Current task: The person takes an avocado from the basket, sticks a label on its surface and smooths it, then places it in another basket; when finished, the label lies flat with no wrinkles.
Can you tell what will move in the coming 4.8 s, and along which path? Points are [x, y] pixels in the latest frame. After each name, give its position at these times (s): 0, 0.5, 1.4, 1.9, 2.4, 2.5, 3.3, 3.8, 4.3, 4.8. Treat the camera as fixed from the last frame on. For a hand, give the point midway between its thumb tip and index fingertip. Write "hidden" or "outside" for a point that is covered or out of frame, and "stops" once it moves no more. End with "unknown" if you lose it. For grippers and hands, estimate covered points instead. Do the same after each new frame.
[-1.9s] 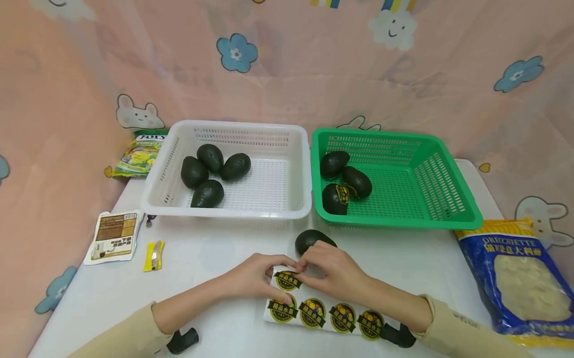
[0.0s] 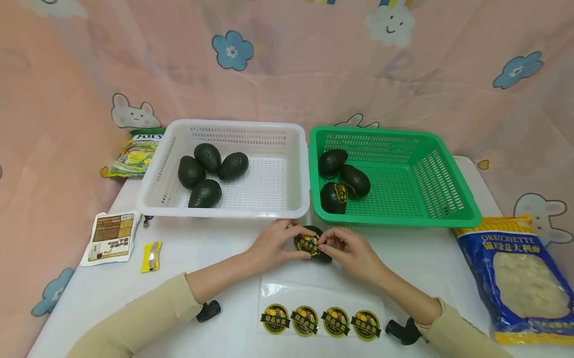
dark green avocado: [313, 245] [314, 265] [417, 215] stops
dark green avocado: [233, 166] [233, 166] [233, 166] [233, 166] [233, 166] [233, 166] [236, 191] [258, 184] [307, 255] [309, 254]
round black and yellow label: [309, 245] [308, 264] [382, 227] [426, 206] stops
left hand: [314, 247] [315, 267] [360, 218] [266, 225] [261, 222] stops
right hand: [322, 246] [337, 226] [338, 227] [325, 231] [242, 165] [234, 147] [231, 190] [250, 187] [301, 254] [302, 255]

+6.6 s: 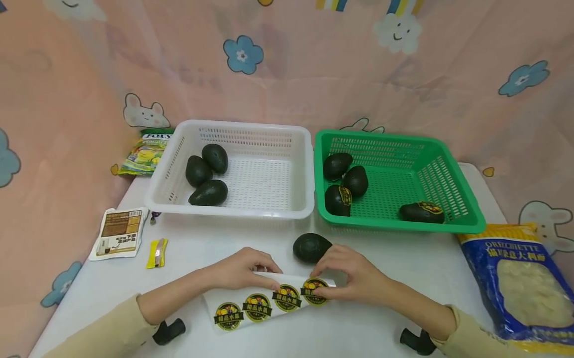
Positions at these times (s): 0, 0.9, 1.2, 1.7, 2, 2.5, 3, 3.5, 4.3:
dark green avocado: [313, 248] [313, 248] [313, 248] [311, 247] [313, 249] [339, 250] [377, 206] [386, 211] [386, 211]
round black and yellow label: [315, 291] [313, 253] [313, 249] [311, 248] [313, 250] [334, 249] [374, 202] [392, 206] [392, 206]
round black and yellow label: [287, 297] [276, 307] stops
round black and yellow label: [257, 307] [247, 299] stops
left hand: [283, 288] [303, 254] [304, 250] [315, 250] [319, 252] [346, 252] [379, 205] [287, 233] [267, 223]
right hand: [316, 287] [327, 253] [329, 249] [321, 248] [330, 237] [346, 229] [343, 229] [339, 232] [227, 164]

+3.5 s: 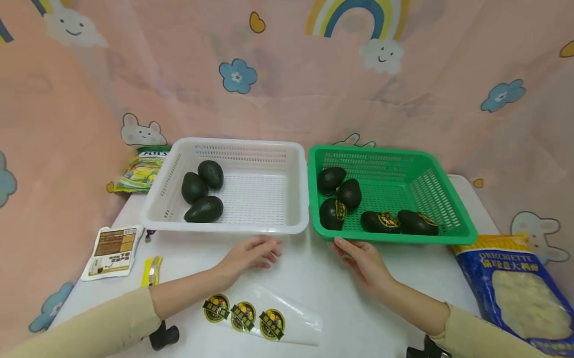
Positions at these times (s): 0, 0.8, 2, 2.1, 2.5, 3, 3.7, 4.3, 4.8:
dark green avocado: [205, 210] [205, 210] [219, 211] [224, 210] [239, 208] [281, 219] [313, 273] [312, 263] [310, 260]
left hand: [282, 246] [262, 237] [261, 238] [262, 238] [261, 237] [261, 237] [262, 236] [273, 298] [267, 313]
right hand: [334, 244] [222, 179] [217, 211] [222, 212] [237, 210] [275, 226] [308, 273] [308, 266] [309, 263]

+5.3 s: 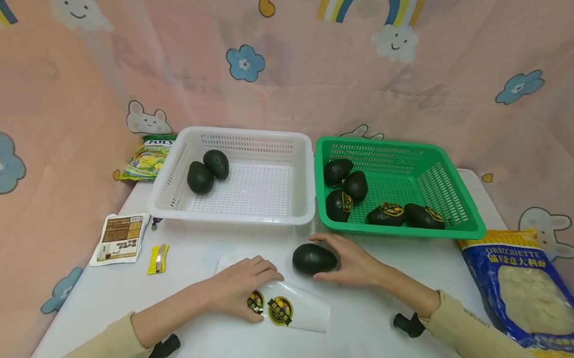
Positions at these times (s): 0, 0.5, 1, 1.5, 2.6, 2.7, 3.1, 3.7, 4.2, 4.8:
dark green avocado: [315, 259] [314, 259] [312, 256] [312, 256] [312, 256] [312, 256] [313, 257] [312, 258] [339, 254] [375, 215]
round black and yellow label: [281, 310] [284, 310] [282, 309] [289, 308] [311, 257] [313, 258] [313, 259] [312, 260] [336, 253] [373, 208]
round black and yellow label: [254, 302] [256, 307] [251, 310] [254, 313] [259, 314] stops
left hand: [275, 300] [278, 303] [278, 297] [282, 290] [302, 257] [304, 260] [304, 260] [317, 263] [344, 256] [371, 225]
right hand: [313, 259] [306, 263] [291, 294] [292, 301] [325, 257] [327, 257] [329, 258] [328, 252] [356, 233] [355, 235]

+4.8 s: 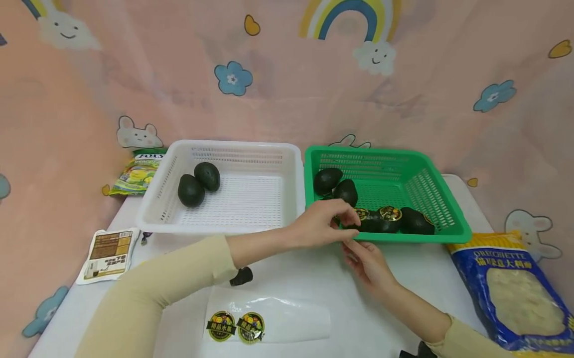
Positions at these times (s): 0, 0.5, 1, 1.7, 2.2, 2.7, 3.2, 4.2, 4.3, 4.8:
dark green avocado: [207, 176] [207, 176] [207, 176] [212, 192] [237, 192] [316, 269] [313, 277] [311, 270] stops
clear label backing sheet: [269, 316] [269, 316] [269, 316] [269, 316] [269, 316] [269, 316] [269, 316] [274, 316] [279, 318] [295, 316]
round black and yellow label: [251, 327] [251, 327] [251, 327] [251, 327] [251, 327] [251, 327] [251, 327] [257, 325] [264, 326] [283, 323]
left hand: [359, 232] [262, 238] [257, 240] [257, 240] [257, 240] [258, 239] [258, 240] [261, 311] [268, 310] [284, 301]
right hand: [345, 242] [303, 256] [217, 157] [205, 193] [232, 194] [310, 267] [306, 277] [292, 292] [288, 304] [287, 318]

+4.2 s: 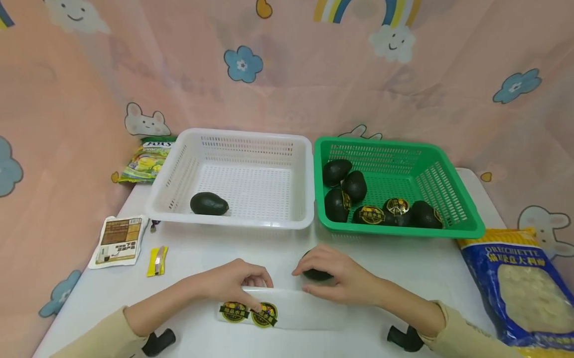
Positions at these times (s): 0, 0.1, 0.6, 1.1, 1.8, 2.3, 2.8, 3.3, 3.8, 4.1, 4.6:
dark green avocado: [318, 265] [318, 265] [318, 265] [318, 265] [318, 265] [318, 265] [319, 263] [318, 263] [322, 268] [349, 231] [363, 206]
clear label backing sheet: [281, 307] [286, 310] [303, 308] [300, 314] [305, 316] stops
round black and yellow label: [264, 315] [272, 316] [290, 315] [297, 291] [318, 271] [316, 258] [319, 262] [315, 262] [319, 269] [345, 229] [372, 198]
left hand: [268, 302] [275, 301] [292, 293] [289, 300] [303, 263] [308, 257] [309, 264] [320, 265] [328, 274] [357, 238] [376, 210]
right hand: [300, 284] [296, 297] [294, 310] [307, 289] [325, 268] [328, 259] [336, 265] [328, 263] [348, 233] [355, 234] [350, 233]

